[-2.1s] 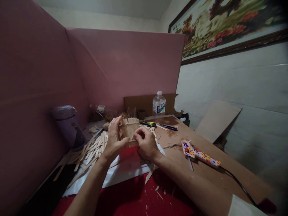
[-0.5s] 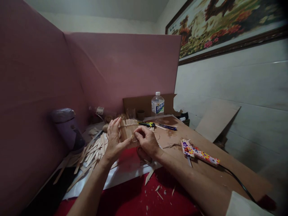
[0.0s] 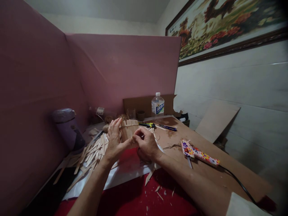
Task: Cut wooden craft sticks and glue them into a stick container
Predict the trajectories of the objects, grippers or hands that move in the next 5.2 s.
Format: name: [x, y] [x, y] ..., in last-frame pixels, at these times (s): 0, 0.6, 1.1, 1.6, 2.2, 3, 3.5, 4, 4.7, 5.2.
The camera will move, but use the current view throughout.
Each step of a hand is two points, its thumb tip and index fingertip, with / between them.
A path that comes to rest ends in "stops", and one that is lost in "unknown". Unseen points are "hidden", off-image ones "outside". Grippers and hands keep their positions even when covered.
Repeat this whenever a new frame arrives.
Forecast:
left hand: [133, 136]/[123, 119] [125, 136]/[121, 119] [124, 135]/[121, 121] [126, 137]/[121, 121] [133, 138]/[120, 119] [132, 137]/[120, 119] [127, 132]/[120, 119] [131, 138]/[121, 119] stops
right hand: [134, 136]/[135, 138] [134, 136]/[135, 140] [133, 138]/[134, 141] [134, 136]/[135, 140] [135, 136]/[135, 139] [139, 142]/[135, 141] [135, 139]/[133, 142] [138, 140]/[133, 140] [135, 138]/[134, 140] [136, 135]/[134, 138]

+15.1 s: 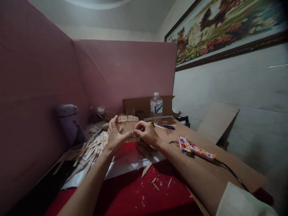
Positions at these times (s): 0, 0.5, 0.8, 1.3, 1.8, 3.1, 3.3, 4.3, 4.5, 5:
floral hot glue gun: [195, 149] [195, 149] [195, 149] [195, 149] [190, 147] [145, 132] stops
small cut wooden piece: [133, 132] [143, 120] [155, 132] [160, 138] stops
right hand: [134, 131]/[136, 131] [144, 120]/[144, 121] [158, 133]/[157, 133] [169, 131]/[168, 134] [195, 155]/[187, 149] [166, 147]/[160, 147] [143, 140]/[145, 147] [144, 138]/[153, 149] stops

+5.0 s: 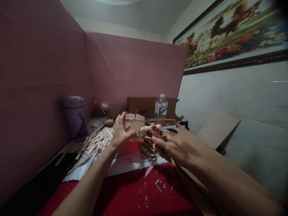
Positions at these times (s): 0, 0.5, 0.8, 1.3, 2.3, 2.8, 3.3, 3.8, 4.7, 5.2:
floral hot glue gun: [154, 130] [156, 130] [154, 132] [157, 129] [194, 130] [205, 161] [203, 159] stops
small cut wooden piece: [164, 140] [164, 140] [164, 140] [164, 140] [164, 140] [164, 140] [163, 139] [162, 135] [139, 131] [139, 131]
right hand: [151, 138]/[160, 149] [152, 136]/[159, 148] [151, 139]/[158, 148] [153, 137]/[159, 148] [188, 138]/[190, 146] [205, 165]/[195, 152] [167, 140]/[165, 140] [164, 135]/[163, 136] [140, 130]/[142, 130] [140, 129]/[141, 130]

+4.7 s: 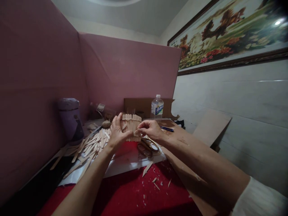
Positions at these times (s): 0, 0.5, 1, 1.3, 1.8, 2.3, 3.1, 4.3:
right hand: [136, 130]/[139, 130] [137, 130]/[138, 130] [136, 130]/[138, 130] [137, 129]/[139, 129] [139, 132]/[138, 134] [140, 132]/[136, 134] [141, 133]/[136, 135] [141, 143]/[135, 135]

